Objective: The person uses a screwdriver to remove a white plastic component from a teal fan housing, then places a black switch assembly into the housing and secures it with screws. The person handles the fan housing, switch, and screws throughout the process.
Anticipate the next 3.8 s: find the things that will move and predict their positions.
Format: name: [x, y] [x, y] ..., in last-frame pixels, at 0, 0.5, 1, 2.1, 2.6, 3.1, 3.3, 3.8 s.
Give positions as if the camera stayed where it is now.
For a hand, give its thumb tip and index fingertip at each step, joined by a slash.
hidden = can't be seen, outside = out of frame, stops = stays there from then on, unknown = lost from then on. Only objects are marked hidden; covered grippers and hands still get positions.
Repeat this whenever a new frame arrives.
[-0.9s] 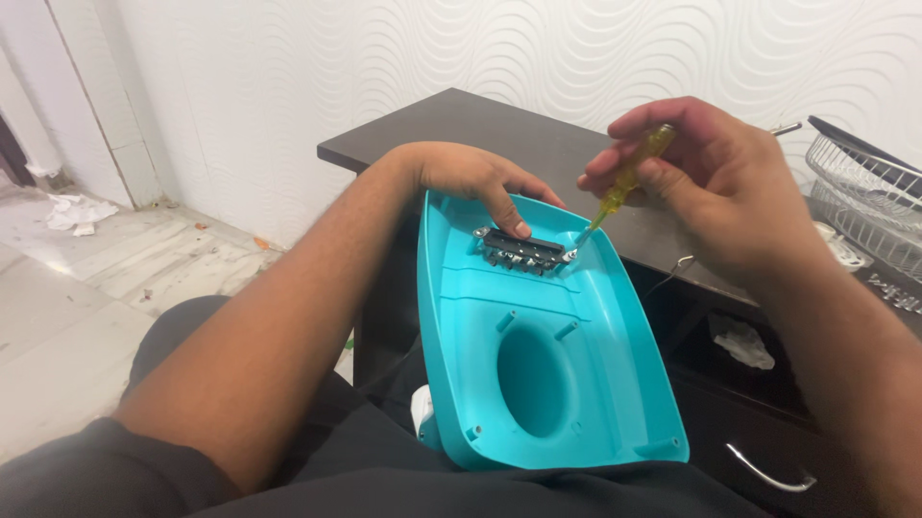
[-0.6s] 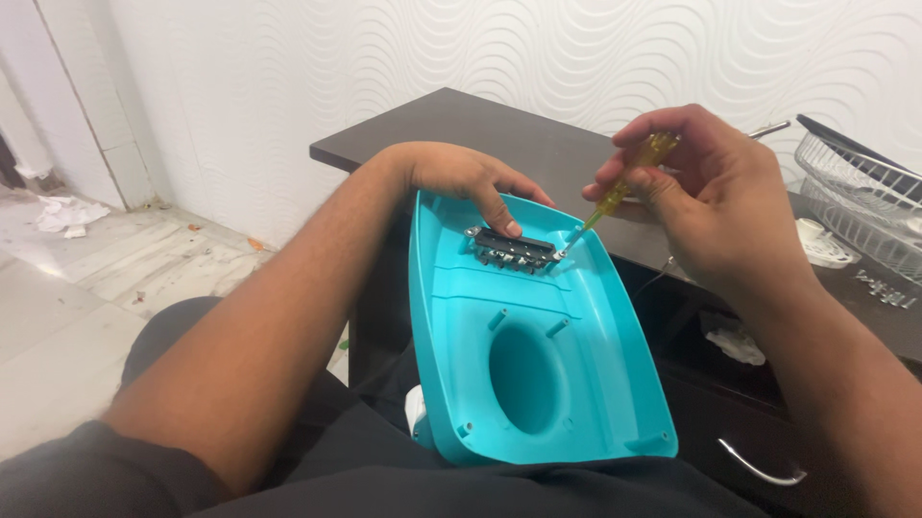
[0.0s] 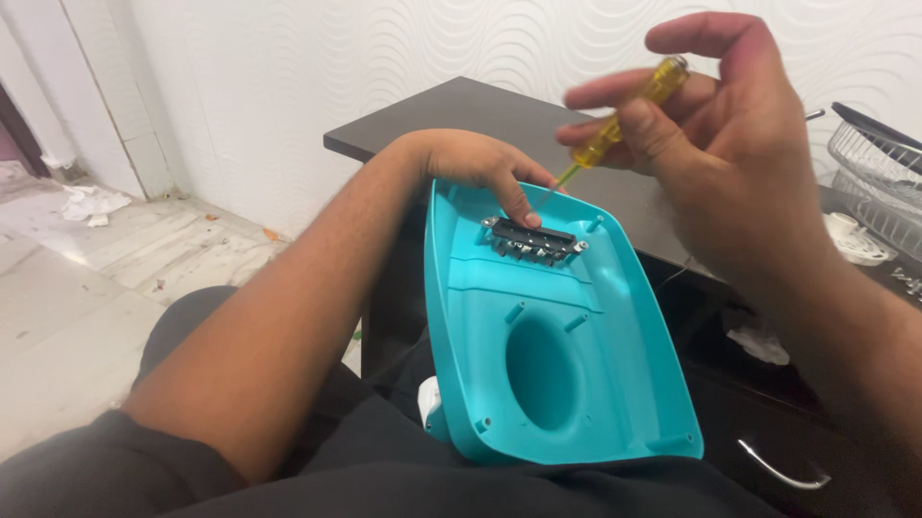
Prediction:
yellow screwdriver: [612, 132] [535, 141] [529, 137] [528, 143] [518, 149] [518, 138] [528, 134] [534, 125]
black switch assembly: [533, 242] [530, 240] [523, 241] [541, 249] [535, 247] [511, 240] [527, 238] [527, 238]
left hand: [525, 230]/[554, 195] [530, 222]/[549, 203] [530, 226]/[550, 206] [538, 227]/[553, 213] [534, 232]/[552, 207] [510, 185]/[508, 177] [510, 174]/[500, 173] [543, 7]/[548, 71]
right hand: [635, 99]/[640, 49] [558, 103]/[558, 51] [562, 106]/[540, 52] [512, 111]/[524, 51] [510, 110]/[523, 58] [501, 127]/[528, 32] [502, 131]/[523, 38] [513, 120]/[515, 79]

